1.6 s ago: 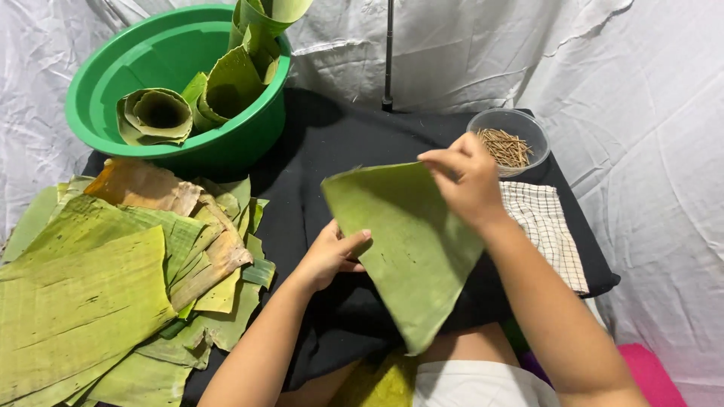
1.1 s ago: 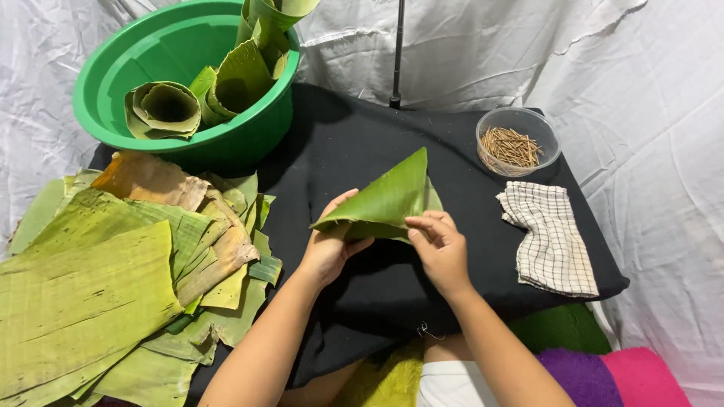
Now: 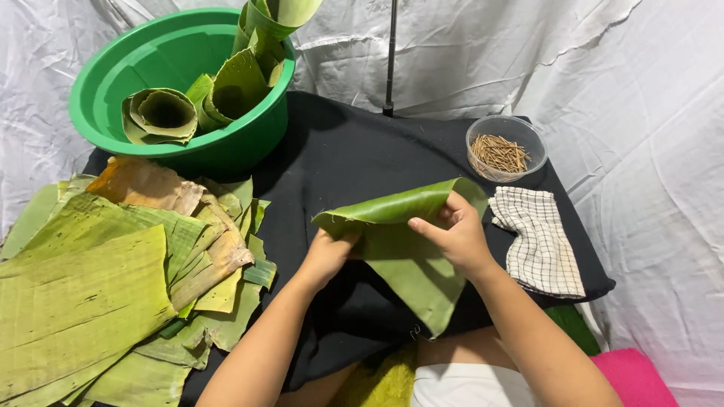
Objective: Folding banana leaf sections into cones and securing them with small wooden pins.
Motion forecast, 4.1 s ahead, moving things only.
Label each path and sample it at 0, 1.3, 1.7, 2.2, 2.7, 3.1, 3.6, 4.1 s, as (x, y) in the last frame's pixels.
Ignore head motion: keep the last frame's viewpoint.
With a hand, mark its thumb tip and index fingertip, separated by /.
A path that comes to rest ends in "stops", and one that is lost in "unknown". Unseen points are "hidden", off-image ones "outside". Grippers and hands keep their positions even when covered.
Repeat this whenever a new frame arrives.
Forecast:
green banana leaf section: (407, 237) (401, 245) (397, 218) (415, 215) (390, 224) (406, 223) (406, 234) (417, 236)
left hand: (362, 241)/(361, 227) (342, 221)/(355, 215) (360, 231)/(353, 211) (355, 266)/(390, 239) (360, 227)/(340, 198) (356, 236)/(370, 203) (365, 251)/(374, 220) (353, 229)/(373, 216)
right hand: (410, 224)/(421, 200) (424, 216)/(432, 197) (404, 223)/(415, 205) (414, 222)/(408, 207) (420, 269)/(411, 276) (438, 244)/(423, 239) (446, 240)/(424, 233) (439, 241)/(427, 236)

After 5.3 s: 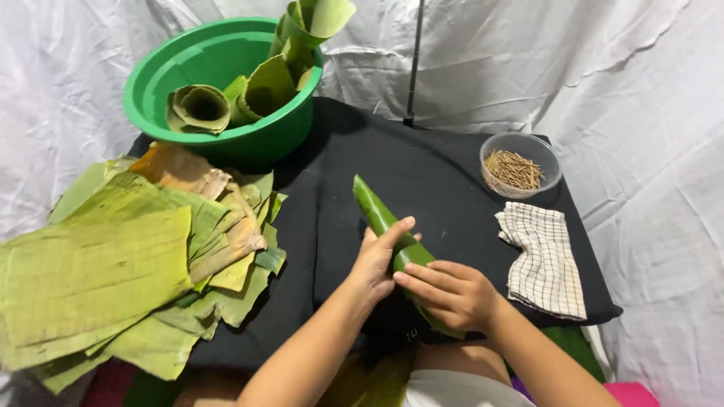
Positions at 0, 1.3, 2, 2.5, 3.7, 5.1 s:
green banana leaf section: (400, 246) (409, 298) (414, 287) (410, 282) (413, 286) (429, 278)
left hand: (411, 222)/(391, 220) (351, 225)/(352, 220) (377, 236)/(376, 230) (370, 234)/(368, 230) (358, 235)/(368, 229) (417, 281)/(405, 268)
right hand: (411, 288)/(416, 296) (429, 321)/(424, 312) (422, 302)/(421, 280) (425, 302)/(428, 283) (410, 301)/(406, 274) (459, 287)/(465, 286)

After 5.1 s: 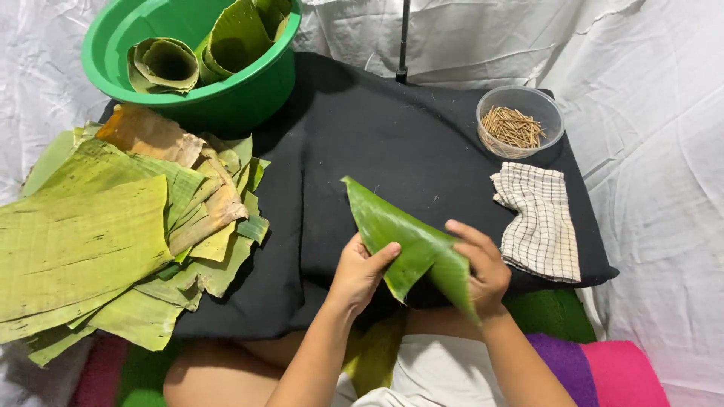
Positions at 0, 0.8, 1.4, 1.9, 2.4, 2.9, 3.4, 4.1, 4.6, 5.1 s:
green banana leaf section: (413, 243) (418, 252) (420, 250) (390, 228) (407, 209) (417, 186) (394, 191) (408, 172) (409, 180) (408, 180)
left hand: (401, 246)/(390, 234) (381, 239)/(370, 239) (386, 245)/(362, 226) (405, 266)/(345, 214) (369, 250)/(341, 206) (338, 203)/(347, 182) (348, 199)/(352, 180) (364, 225)/(375, 214) (351, 197)/(341, 158) (365, 200)/(345, 212)
right hand: (443, 251)/(450, 251) (461, 261)/(468, 257) (466, 260)/(470, 256) (414, 270)/(393, 260) (426, 246)/(452, 198) (484, 183)/(500, 142) (425, 138)/(415, 129) (389, 197)/(403, 193) (391, 208)/(404, 216) (389, 209)/(398, 211)

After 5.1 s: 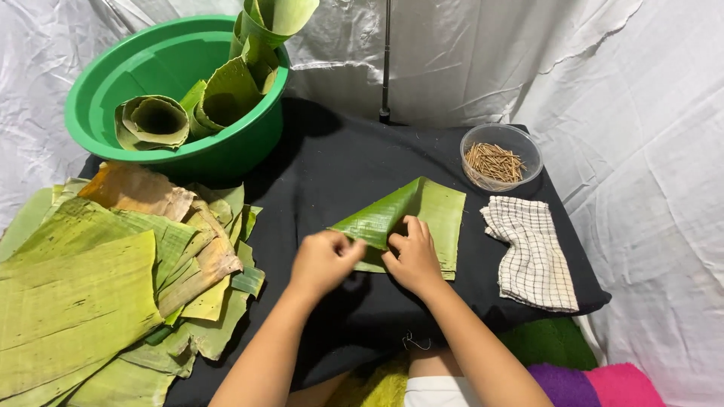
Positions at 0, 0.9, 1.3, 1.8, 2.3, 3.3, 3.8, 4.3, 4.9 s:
green banana leaf section: (403, 224) (402, 231) (403, 231) (393, 237) (386, 241) (377, 238) (388, 247) (395, 254) (390, 256)
left hand: (363, 248)/(343, 261) (369, 248)/(363, 265) (364, 253)/(362, 271) (357, 251)/(362, 267) (354, 252)/(360, 267) (382, 280)/(386, 273) (369, 284)/(381, 270) (376, 294)/(379, 298) (362, 300)/(368, 305)
right hand: (385, 253)/(394, 254) (454, 222)/(461, 199) (448, 218)/(473, 189) (438, 222)/(448, 198) (433, 228)/(437, 208) (440, 220)/(438, 204) (423, 226)/(428, 206) (434, 221)/(440, 206) (425, 232)/(429, 225)

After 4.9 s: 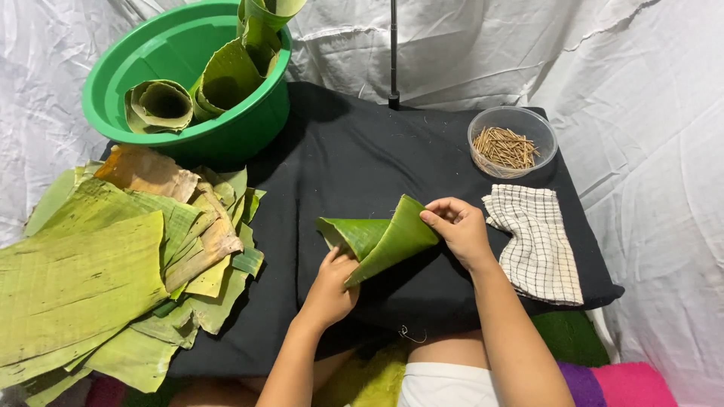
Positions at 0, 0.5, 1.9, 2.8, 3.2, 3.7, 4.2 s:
green banana leaf section: (385, 237) (380, 245) (372, 249) (372, 262) (383, 249) (386, 232) (379, 246)
left hand: (355, 280)/(360, 285) (352, 258)/(357, 241) (346, 258)/(359, 247) (360, 273)/(369, 273) (354, 276)/(368, 279) (378, 267)/(376, 268) (368, 281)/(376, 277)
right hand: (421, 215)/(426, 208) (423, 219)/(429, 214) (436, 215)/(435, 214) (422, 218)/(424, 228) (425, 210)/(428, 217) (442, 201)/(436, 210) (428, 214)/(425, 207)

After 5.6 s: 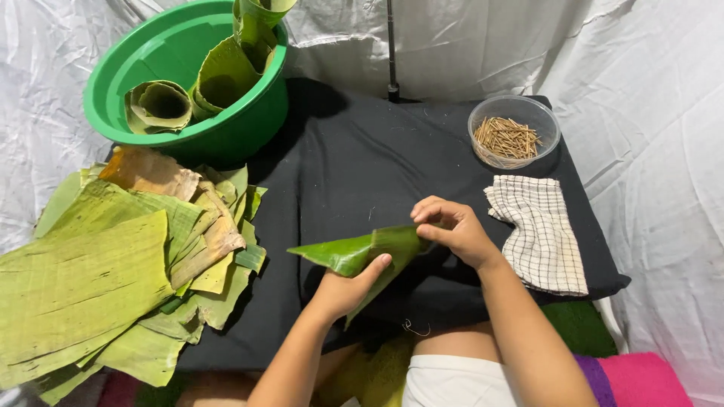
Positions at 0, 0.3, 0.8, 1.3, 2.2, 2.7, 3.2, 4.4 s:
green banana leaf section: (368, 254) (370, 250) (387, 263) (388, 244) (378, 262) (370, 252) (357, 261) (354, 204)
left hand: (390, 255)/(382, 253) (378, 247)/(385, 250) (364, 271)/(376, 277) (341, 253)/(374, 260) (371, 315)/(374, 293) (366, 275)/(360, 264) (360, 295)/(350, 266) (375, 230)/(373, 221)
right hand: (415, 233)/(416, 223) (395, 246)/(396, 242) (416, 221)/(412, 224) (433, 200)/(429, 204) (426, 235)/(426, 239) (425, 230)/(425, 232) (425, 240)/(426, 238) (393, 264)/(395, 257)

